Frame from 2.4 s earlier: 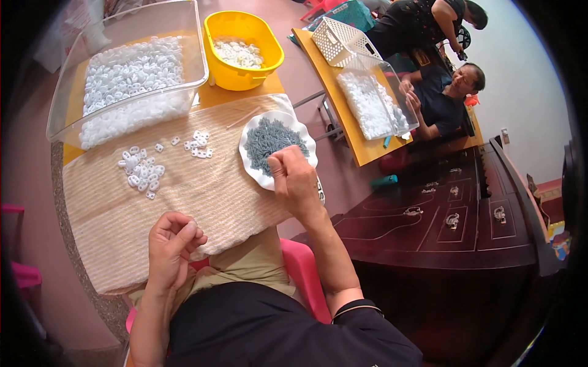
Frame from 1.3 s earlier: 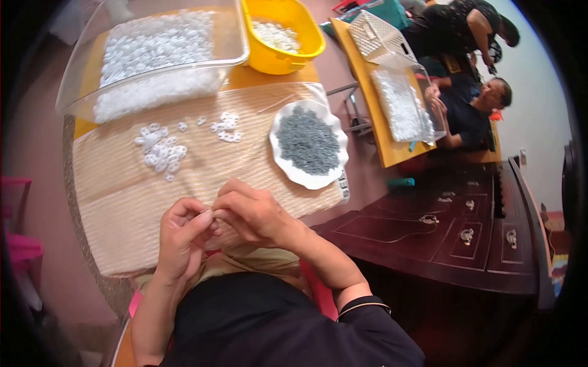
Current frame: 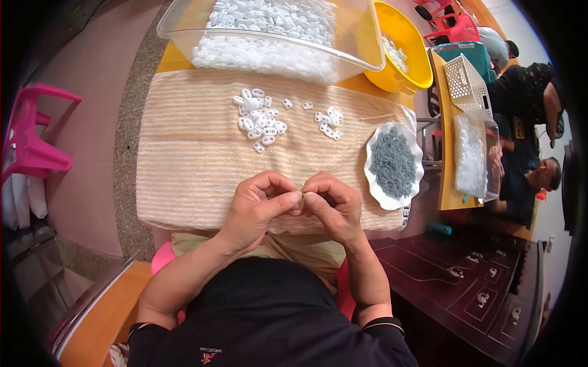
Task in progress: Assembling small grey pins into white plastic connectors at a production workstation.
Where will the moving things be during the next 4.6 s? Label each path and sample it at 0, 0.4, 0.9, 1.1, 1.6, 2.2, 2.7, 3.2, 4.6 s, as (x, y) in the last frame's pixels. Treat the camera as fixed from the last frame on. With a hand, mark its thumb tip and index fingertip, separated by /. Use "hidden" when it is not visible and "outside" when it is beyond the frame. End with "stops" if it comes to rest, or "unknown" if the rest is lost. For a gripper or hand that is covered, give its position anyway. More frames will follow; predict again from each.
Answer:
right hand: (308, 196)/(304, 192) (317, 175)/(317, 171) (313, 175)/(310, 165) (300, 190)/(296, 182) (305, 184)/(304, 185) (306, 189)/(306, 187) (303, 195)/(304, 188) (307, 188)/(306, 185) (304, 191)/(300, 193)

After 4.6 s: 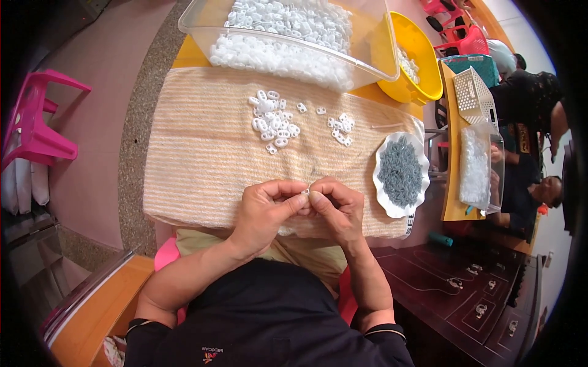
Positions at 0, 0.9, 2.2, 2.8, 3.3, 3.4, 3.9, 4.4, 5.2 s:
small white plastic insert: (306, 192) (310, 193) (295, 174) (291, 171) (294, 174) (295, 174) (295, 177) stops
white oval connector shell: hidden hidden hidden (315, 153) (314, 167) (313, 169) (312, 173) (311, 176) (308, 179)
left hand: (304, 197)/(306, 189) (309, 199)/(313, 190) (288, 179)/(291, 166) (286, 177)/(289, 165) (288, 178)/(290, 168) (289, 178)/(291, 168) (290, 180)/(293, 171) (291, 180)/(293, 171) (293, 183)/(296, 174)
right hand: (314, 195)/(309, 196) (319, 197)/(318, 200) (293, 153)/(289, 141) (315, 155)/(313, 143) (313, 177)/(313, 159) (313, 178)/(312, 159) (311, 181)/(309, 162) (311, 184)/(309, 165) (309, 188)/(306, 168)

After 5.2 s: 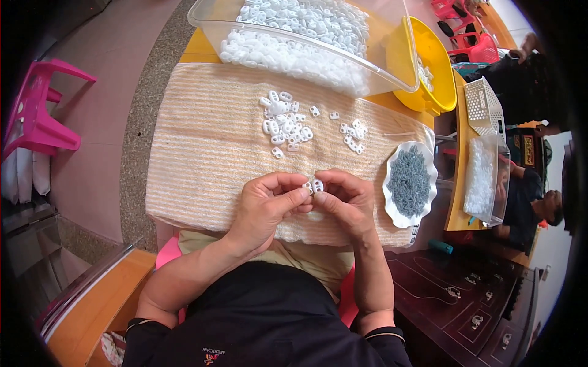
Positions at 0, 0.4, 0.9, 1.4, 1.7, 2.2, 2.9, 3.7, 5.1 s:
white oval connector shell: (318, 186) (317, 188) (317, 189) (318, 191) (319, 195) (318, 199) (342, 174) hidden hidden
right hand: (318, 195)/(316, 174) (317, 196)/(315, 175) (318, 197)/(315, 176) (317, 202)/(317, 179) (318, 206)/(316, 183) (316, 211)/(315, 188) (344, 183)/(347, 166) (370, 157)/(371, 146) (320, 206)/(324, 200)

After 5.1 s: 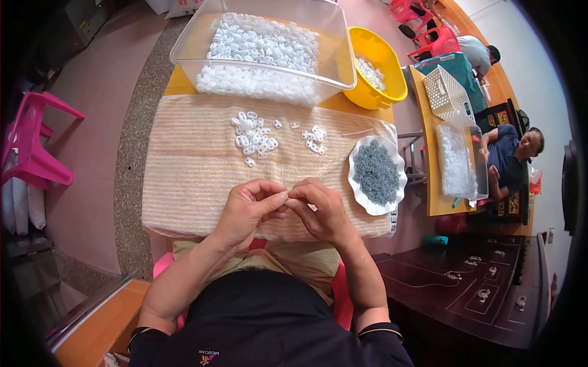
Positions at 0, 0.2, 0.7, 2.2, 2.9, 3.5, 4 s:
left hand: (281, 195)/(283, 191) (282, 196)/(283, 190) (284, 199)/(284, 192) (278, 184)/(279, 180) (257, 265)/(250, 278) unknown
right hand: (292, 202)/(294, 196) (291, 202)/(293, 198) (292, 203)/(292, 201) (303, 182)/(301, 179) (320, 175)/(317, 173) (316, 178)/(313, 178) (315, 179)/(313, 178)

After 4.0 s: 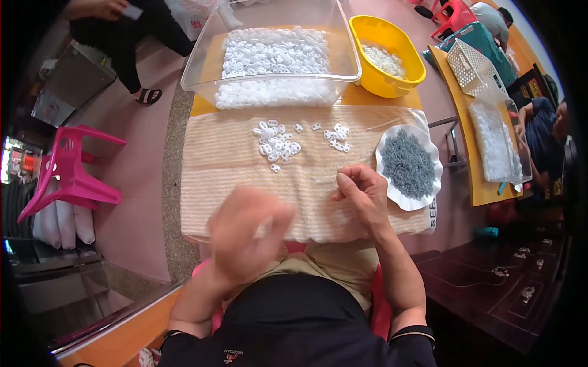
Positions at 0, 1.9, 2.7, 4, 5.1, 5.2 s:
left hand: (285, 221)/(280, 220) (303, 195)/(307, 186) (306, 198)/(310, 190) unknown
right hand: (341, 178)/(340, 177) (322, 193)/(321, 191) (322, 196)/(320, 193) stops

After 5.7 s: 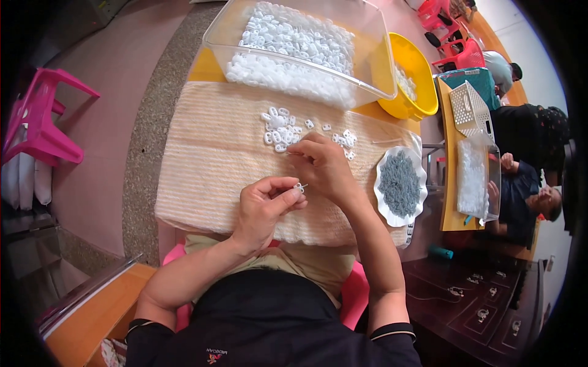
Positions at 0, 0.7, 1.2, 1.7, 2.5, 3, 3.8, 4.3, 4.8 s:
white oval connector shell: hidden hidden (312, 171) (300, 184) (312, 180) (311, 181) (310, 184) (307, 187) (307, 189)
right hand: (295, 158)/(293, 150) (306, 147)/(305, 139) (319, 171)/(315, 163) (306, 188)/(301, 178) (313, 185)/(308, 174) (312, 187)/(308, 170) (312, 191)/(306, 173) (310, 195)/(304, 177) (309, 197)/(304, 179)

